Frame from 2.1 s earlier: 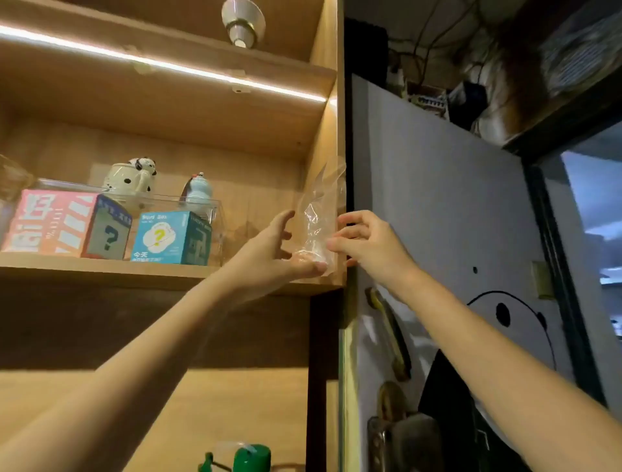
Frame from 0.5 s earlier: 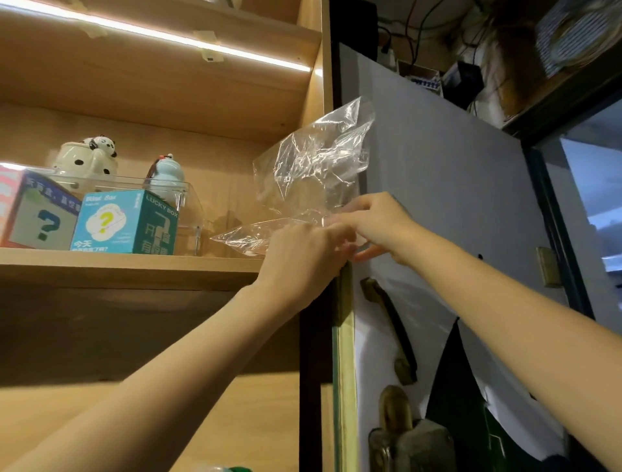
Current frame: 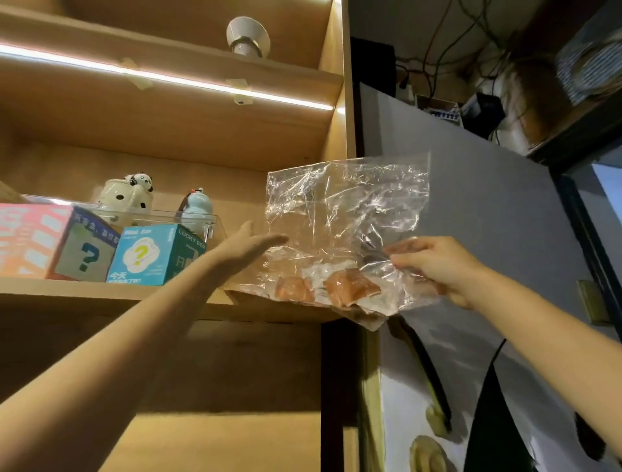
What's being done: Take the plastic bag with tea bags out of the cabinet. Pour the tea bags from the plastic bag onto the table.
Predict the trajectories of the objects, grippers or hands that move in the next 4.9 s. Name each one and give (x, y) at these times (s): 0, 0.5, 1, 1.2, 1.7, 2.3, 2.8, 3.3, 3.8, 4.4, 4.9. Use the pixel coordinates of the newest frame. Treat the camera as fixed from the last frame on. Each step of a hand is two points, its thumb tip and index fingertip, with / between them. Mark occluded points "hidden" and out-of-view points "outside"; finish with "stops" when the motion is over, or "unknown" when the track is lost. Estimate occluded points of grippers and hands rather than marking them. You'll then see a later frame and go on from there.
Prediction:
clear plastic bag (for brown tea bags): (345, 238) (352, 258) (378, 254) (388, 254) (397, 260) (369, 275) outside hidden hidden hidden hidden
clear plastic bag with red tea bags: (292, 258) (294, 287) (309, 288) (318, 294) (324, 262) (234, 294) hidden hidden hidden hidden hidden
bunch of brown and white tea bags: (335, 287) (344, 310) (368, 304) (383, 306) (405, 310) (432, 400) hidden hidden hidden hidden hidden
left hand: (290, 240)/(255, 225) (301, 251)/(293, 254) (316, 254)/(311, 266) (329, 260)/(322, 269) (311, 225)/(302, 229) (231, 223)/(228, 243) outside unknown
right hand: (388, 259)/(384, 252) (389, 261)/(388, 256) (412, 263)/(410, 264) (426, 265)/(428, 269) (451, 250)/(447, 252) (475, 264)/(442, 264) outside unknown

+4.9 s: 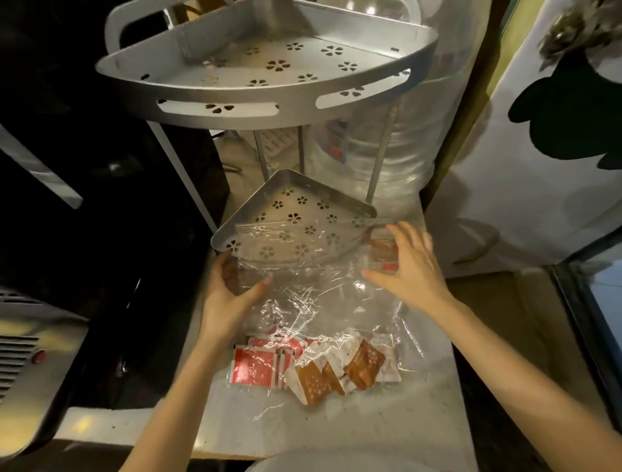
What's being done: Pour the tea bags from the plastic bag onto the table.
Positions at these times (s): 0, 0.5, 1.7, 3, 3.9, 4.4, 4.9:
clear plastic bag (for brown tea bags): (330, 311) (330, 311) (350, 342) (335, 372) (356, 383) (356, 383) (353, 378)
clear plastic bag with red tea bags: (277, 336) (277, 336) (294, 352) (287, 316) (290, 310) stops
bunch of brown and white tea bags: (340, 368) (340, 368) (350, 389) (273, 342) (273, 334) stops
left hand: (274, 280)/(233, 252) (274, 293)/(244, 260) (219, 292)/(271, 290) (285, 343)/(269, 321) (372, 305)/(361, 272) (367, 309)/(356, 276) (369, 311)/(356, 275)
right hand: (361, 270)/(387, 222) (294, 249)/(287, 201) (309, 295)/(316, 283) (379, 327)/(389, 328) (373, 284)/(367, 263) (371, 280)/(365, 263) (400, 279)/(399, 276)

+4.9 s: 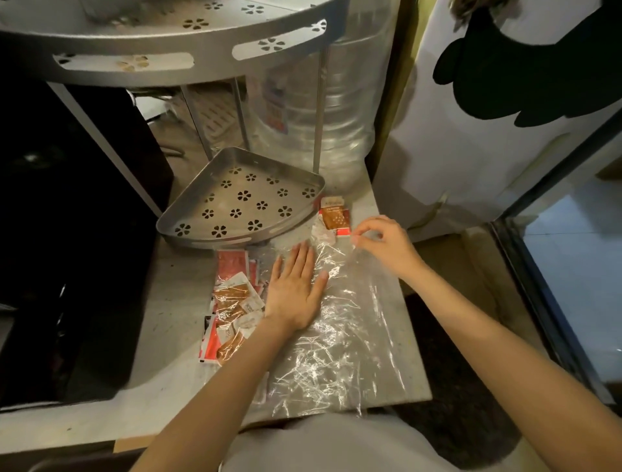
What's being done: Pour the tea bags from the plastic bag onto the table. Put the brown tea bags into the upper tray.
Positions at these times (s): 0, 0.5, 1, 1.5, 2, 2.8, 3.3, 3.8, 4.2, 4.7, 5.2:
clear plastic bag (for brown tea bags): (316, 336) (315, 330) (302, 313) (306, 316) (326, 308) (298, 347) (297, 354) (314, 344) (304, 331) (295, 325) (305, 299)
bunch of brown and white tea bags: (236, 313) (236, 313) (236, 313) (236, 313) (236, 313) (251, 306) (256, 319) (265, 290) (276, 274) (288, 269) (300, 225)
left hand: (325, 272)/(311, 242) (317, 261)/(314, 240) (356, 337)/(354, 298) (352, 351)/(354, 315) (351, 354)/(354, 319) (265, 355)/(238, 319) (261, 374)/(226, 354) (239, 340)/(227, 324) (226, 296)/(230, 284) (256, 284)/(256, 278) (270, 247)/(265, 230)
right hand: (351, 239)/(350, 237) (382, 242)/(378, 235) (363, 263)/(382, 238) (371, 308)/(371, 317) (454, 305)/(446, 301) (286, 278)/(283, 242) (240, 317)/(242, 241) (260, 287)/(276, 268) (287, 267)/(291, 266) (303, 261)/(305, 261) (308, 245)/(307, 227)

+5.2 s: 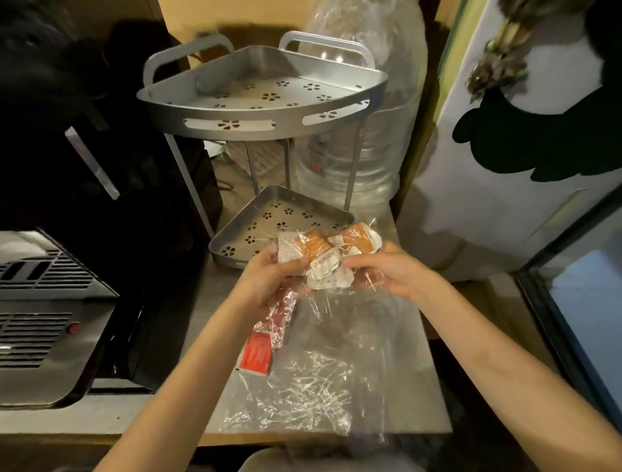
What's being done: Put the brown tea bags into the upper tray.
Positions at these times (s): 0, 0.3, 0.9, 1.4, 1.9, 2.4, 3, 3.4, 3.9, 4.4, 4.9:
clear plastic bag (for brown tea bags): (335, 316) (347, 249) outside outside outside (267, 40) (277, 24) outside outside outside outside
bunch of brown and white tea bags: (328, 255) (348, 175) outside hidden outside outside outside outside outside (309, 54) (301, 54)
left hand: (311, 266)/(305, 252) (327, 189)/(318, 162) outside unknown
right hand: (341, 269)/(340, 254) (371, 193)/(362, 169) outside unknown

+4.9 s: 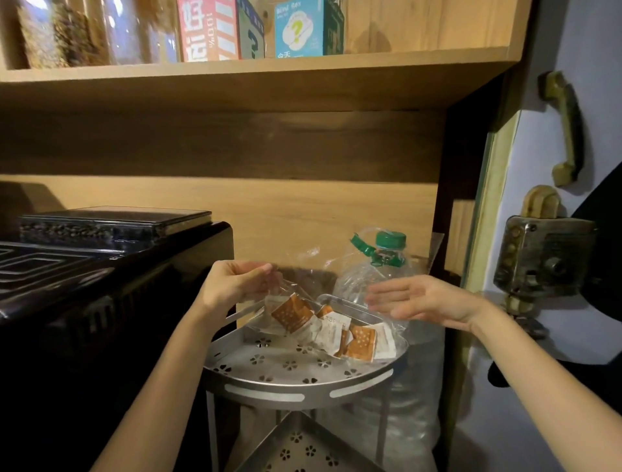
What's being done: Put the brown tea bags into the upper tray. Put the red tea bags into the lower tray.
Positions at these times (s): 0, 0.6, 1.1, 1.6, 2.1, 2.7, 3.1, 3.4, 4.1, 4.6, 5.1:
clear plastic bag (for brown tea bags): (335, 297) (321, 232) (324, 204) (346, 196) (403, 267) outside outside outside outside outside outside
bunch of brown and white tea bags: (332, 329) (322, 296) (304, 367) stops
left hand: (272, 266)/(279, 270) (264, 197)/(268, 200) (268, 142)/(269, 148) (282, 116)/(281, 106) (307, 228)/(327, 235) (328, 354)/(318, 312) (368, 465)/(370, 396) (398, 454)/(392, 433) outside/(382, 455) outside outside
right hand: (387, 315)/(365, 291) (383, 218)/(374, 220) (392, 180)/(384, 182) (425, 134)/(413, 140) (482, 196)/(462, 236) (536, 437)/(540, 374) outside/(564, 456) outside outside outside outside

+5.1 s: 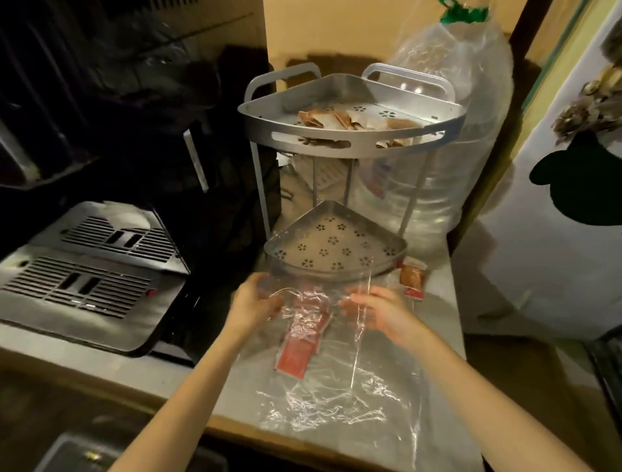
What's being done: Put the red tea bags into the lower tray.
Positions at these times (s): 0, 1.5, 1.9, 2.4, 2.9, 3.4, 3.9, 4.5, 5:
clear plastic bag (for brown tea bags): (311, 346) (270, 337) (264, 336) stops
clear plastic bag with red tea bags: (321, 346) (334, 348) (337, 343) (405, 332) (351, 332) (344, 353) (354, 363) stops
left hand: (285, 293)/(269, 271) (292, 321)/(285, 297) (293, 322)/(286, 297) (302, 324)/(290, 300) (323, 312)/(331, 308) (323, 325)/(310, 313) (371, 316)/(368, 288) (374, 324)/(368, 297) (374, 326)/(369, 299)
right hand: (349, 299)/(345, 293) (389, 330)/(396, 336) (382, 321)/(384, 325) (393, 270)/(393, 270) (399, 273)/(396, 269) (396, 346)/(400, 335) (398, 295)/(393, 276) (382, 301)/(381, 300) (447, 300)/(444, 299)

